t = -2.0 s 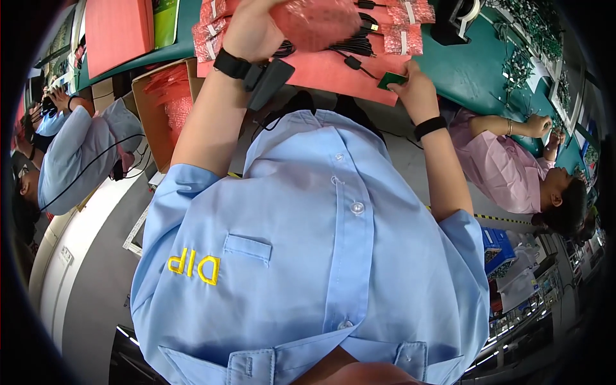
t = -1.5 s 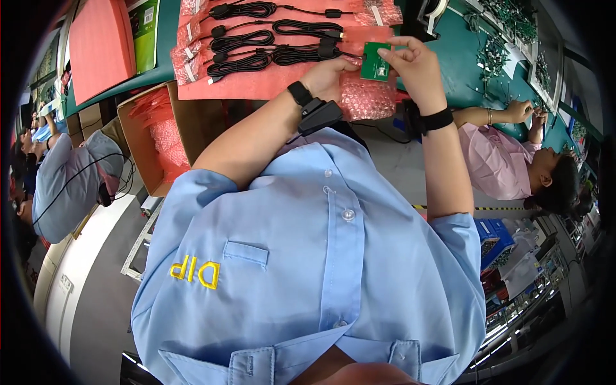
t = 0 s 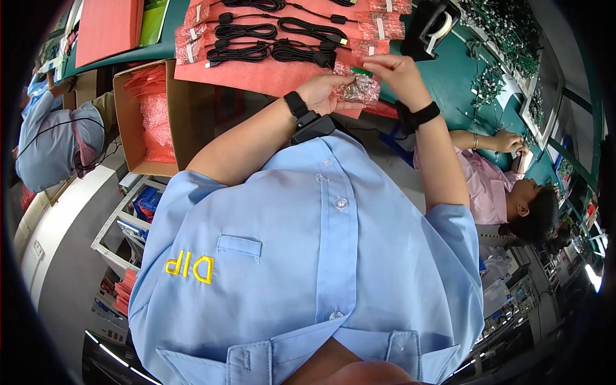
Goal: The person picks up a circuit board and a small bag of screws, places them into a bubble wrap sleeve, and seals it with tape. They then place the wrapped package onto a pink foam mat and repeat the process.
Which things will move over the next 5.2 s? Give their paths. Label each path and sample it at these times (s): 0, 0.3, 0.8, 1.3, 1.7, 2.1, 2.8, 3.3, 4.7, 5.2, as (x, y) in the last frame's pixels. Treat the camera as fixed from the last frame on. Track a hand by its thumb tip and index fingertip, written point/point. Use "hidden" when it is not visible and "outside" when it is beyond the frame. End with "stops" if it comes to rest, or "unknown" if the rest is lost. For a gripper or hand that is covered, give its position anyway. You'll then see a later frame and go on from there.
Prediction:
green circuit board with cable: (359, 82) (353, 80) (364, 75) (363, 74) (364, 75) (364, 88) (356, 114) (356, 114) (140, 95) (116, 44)
pink bubble wrap sleeve: (357, 87) (353, 80) (364, 75) (363, 74) (364, 75) (364, 88) (356, 114) (356, 114) (126, 97) (99, 45)
strip of white tape: hidden hidden hidden (416, 76) (365, 79) (359, 90) (356, 119) (356, 119) (127, 99) (98, 47)
pink foam mat with wrapped boards and cables: (284, 38) (284, 38) (284, 38) (284, 38) (284, 38) (284, 38) (290, 27) (253, 26) (71, 108) (77, 24)
left hand: (350, 74)/(363, 77) (355, 62)/(372, 67) (365, 68)/(372, 71) (361, 74)/(368, 74) (361, 79)/(367, 78) (362, 76)/(368, 82) (194, 29)/(194, 26) (197, 17)/(186, 23) (59, 160)/(61, 156) (52, 55)/(53, 56)
right hand: (367, 74)/(363, 59) (373, 91)/(365, 83) (437, 43)/(430, 41) (416, 76)/(415, 76) (365, 84)/(385, 73) (361, 105)/(368, 82) (386, 78)/(389, 71) (374, 68)/(381, 62) (98, 67)/(103, 50) (94, 19)/(104, 5)

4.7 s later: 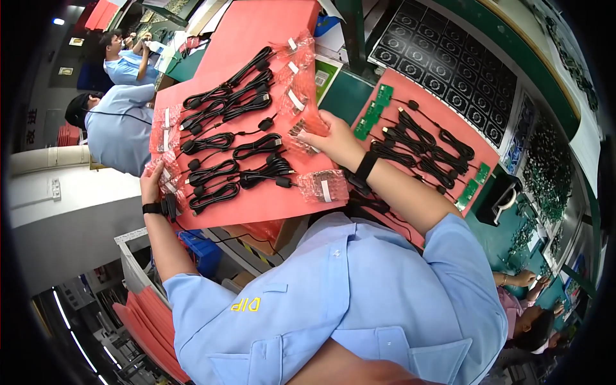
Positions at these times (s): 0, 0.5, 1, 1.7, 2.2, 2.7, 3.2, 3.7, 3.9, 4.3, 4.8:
green circuit board with cable: (322, 187) (263, 87) (279, 96) (276, 91) stops
pink bubble wrap sleeve: (322, 187) (262, 86) (279, 97) (277, 92) stops
strip of white tape: (325, 191) (261, 89) (278, 99) (277, 90) stops
pink foam mat with wrapped boards and cables: (241, 144) (235, 38) (262, 38) (278, 115) stops
pink bubble wrap sleeve: hidden hidden hidden hidden hidden (236, 177) (261, 197) (286, 193) (294, 204) (277, 162) (339, 169)
left hand: (160, 162)/(161, 159) (181, 38)/(179, 39) (207, 36)/(198, 42) (228, 160)/(226, 159) (273, 170)/(265, 174) (235, 190)/(232, 189) (251, 203)/(249, 204) (287, 205)/(281, 196) (290, 208)/(289, 200) (283, 167)/(278, 163) (330, 163)/(339, 156)
right hand: (302, 137)/(306, 120) (267, 55)/(279, 48) (308, 103)/(316, 93) (314, 168)/(313, 154) (320, 192)/(316, 176) (407, 221)/(407, 206) (421, 232)/(419, 217) (295, 214)/(296, 194) (296, 218)/(294, 209) (344, 170)/(349, 167) (351, 173)/(353, 170)

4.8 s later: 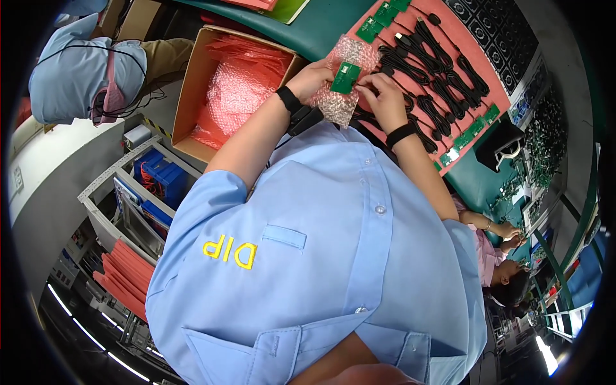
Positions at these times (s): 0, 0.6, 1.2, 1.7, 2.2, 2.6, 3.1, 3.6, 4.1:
green circuit board with cable: (345, 78) (338, 72) (342, 67) (338, 76) (325, 60) (315, 63) (346, 80) (346, 81) (345, 86)
pink bubble wrap sleeve: (345, 82) (342, 76) (345, 67) (345, 74) (345, 62) (336, 66) (348, 84) (344, 83) (339, 88)
strip of white tape: hidden hidden hidden hidden hidden (493, 150) (464, 147) (345, 87) (338, 87)
left hand: (333, 72)/(345, 65) (337, 67)/(347, 73) (339, 69)/(347, 66) (344, 59)/(356, 64) (342, 51)/(345, 50) (332, 54)/(335, 53) (345, 78)/(348, 73) (343, 82)/(348, 77) (343, 71)/(344, 74)
right hand: (362, 89)/(366, 85) (368, 90)/(367, 85) (347, 76)/(355, 71) (360, 89)/(353, 75) (509, 160)/(507, 160) (492, 158)/(488, 154) (472, 144)/(468, 140) (344, 83)/(360, 69) (340, 102)/(342, 76)

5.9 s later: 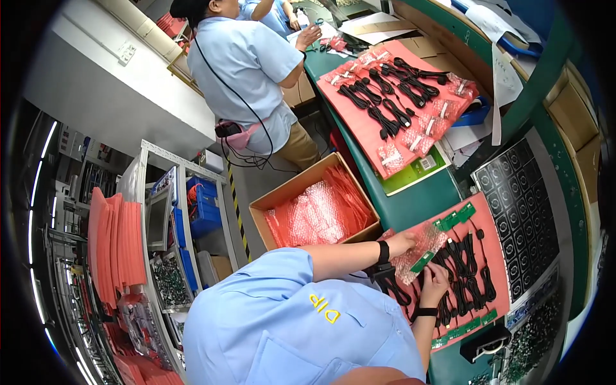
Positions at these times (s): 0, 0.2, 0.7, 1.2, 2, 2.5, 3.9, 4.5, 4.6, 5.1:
green circuit board with cable: (423, 262) (414, 265) (415, 233) (416, 229) (419, 228) (419, 234) (424, 237) (417, 234) (414, 234) (413, 222)
pink bubble wrap sleeve: (420, 250) (419, 258) (415, 235) (416, 231) (423, 227) (423, 234) (426, 239) (419, 234) (416, 233) (413, 221)
strip of white tape: hidden hidden hidden hidden hidden hidden (456, 310) (420, 231) (412, 232) (414, 218)
left hand: (413, 249)/(419, 246) (415, 253)/(420, 254) (414, 228)/(419, 233) (415, 223)/(419, 225) (419, 229)/(423, 228) (429, 220)/(430, 233) (426, 236)/(428, 232) (422, 229)/(421, 229) (420, 223)/(418, 227) (346, 190)/(338, 188)
right hand: (431, 270)/(433, 265) (422, 274)/(425, 270) (423, 244)/(425, 243) (424, 244)/(426, 239) (436, 225)/(446, 221) (427, 246)/(427, 234) (455, 311)/(457, 305) (415, 242)/(428, 238) (408, 243)/(416, 241) (408, 247)/(420, 237)

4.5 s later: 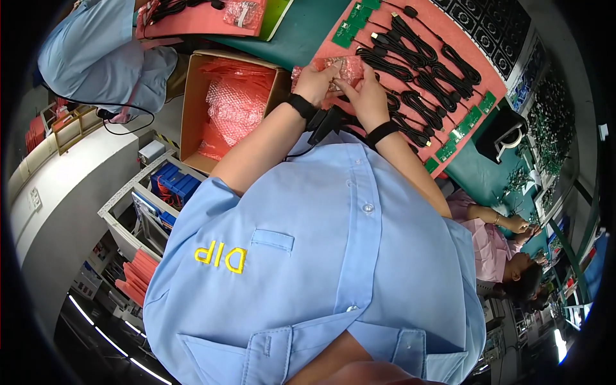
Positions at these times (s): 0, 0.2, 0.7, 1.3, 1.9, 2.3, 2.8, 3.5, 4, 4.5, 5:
green circuit board with cable: (339, 73) (338, 74) (327, 62) (321, 62) stops
pink bubble wrap sleeve: (339, 73) (338, 74) (329, 62) (317, 54) stops
strip of white tape: (337, 69) (331, 75) (320, 64) stops
green circuit board with cable: (345, 34) (345, 34) (345, 34) (345, 34) (341, 30) (361, 34) (340, 48) (344, 44) (344, 52) (335, 40) (331, 39)
pink bubble wrap sleeve: hidden hidden hidden (239, 109) (268, 47) (313, 53) (340, 55) (343, 41) (344, 52) (334, 40) (330, 39)
left hand: (339, 65)/(340, 64) (334, 59)/(338, 62) (243, 86)/(236, 89) (223, 106)/(218, 112) (265, 47)/(271, 39) (307, 42)/(314, 36) (339, 41)/(348, 43) (347, 47)/(353, 39) (345, 44)/(353, 41) (341, 32)/(346, 30) (344, 34)/(346, 33)
right hand: (342, 84)/(358, 68) (337, 89)/(346, 80) (343, 91)/(350, 70) (334, 88)/(336, 74) (356, 40)/(361, 37) (370, 45)/(372, 44) (359, 57)/(362, 51) (355, 53)/(363, 40) (360, 60)/(355, 40) (493, 118)/(495, 117) (498, 152)/(495, 148)

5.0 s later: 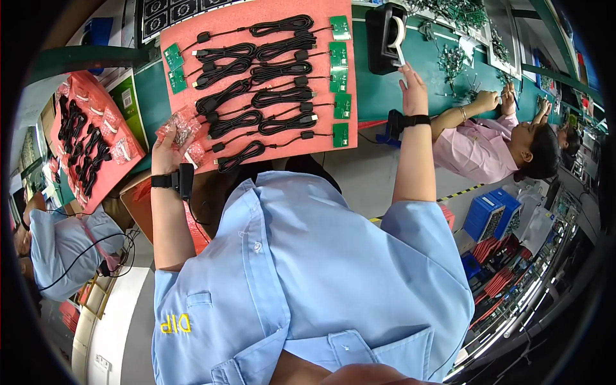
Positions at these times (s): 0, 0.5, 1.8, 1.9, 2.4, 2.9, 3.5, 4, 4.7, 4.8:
green circuit board with cable: (179, 129) (199, 132) (200, 120) (197, 122) (193, 127) hidden hidden hidden hidden hidden
pink bubble wrap sleeve: (179, 129) (198, 134) (188, 132) (185, 135) (172, 126) stops
strip of white tape: (400, 58) (405, 95) (167, 156) (167, 156) (167, 156) hidden hidden hidden hidden hidden
green circuit board with cable: (177, 80) (177, 80) (177, 80) (177, 80) (177, 80) (194, 87) (189, 116) (178, 111) stops
pink bubble wrap sleeve: hidden hidden hidden hidden (186, 213) (156, 148) (180, 111) (185, 112) (172, 105) (174, 105)
left hand: (172, 126)/(177, 120) (186, 137)/(187, 130) (158, 171)/(152, 170) (163, 190)/(159, 195) (184, 218)/(185, 221) (149, 155)/(153, 148) (171, 116)/(182, 109) (174, 108)/(184, 100) (170, 115)/(177, 104) (174, 116)/(179, 107)
right hand: (407, 67)/(402, 64) (400, 91)/(402, 92) (212, 146)/(200, 138) (209, 148)/(198, 137) (190, 90)/(191, 82) (201, 95)/(203, 93) (198, 113)/(201, 107) (187, 93)/(185, 88) (178, 77)/(176, 59) (177, 106)/(167, 88)

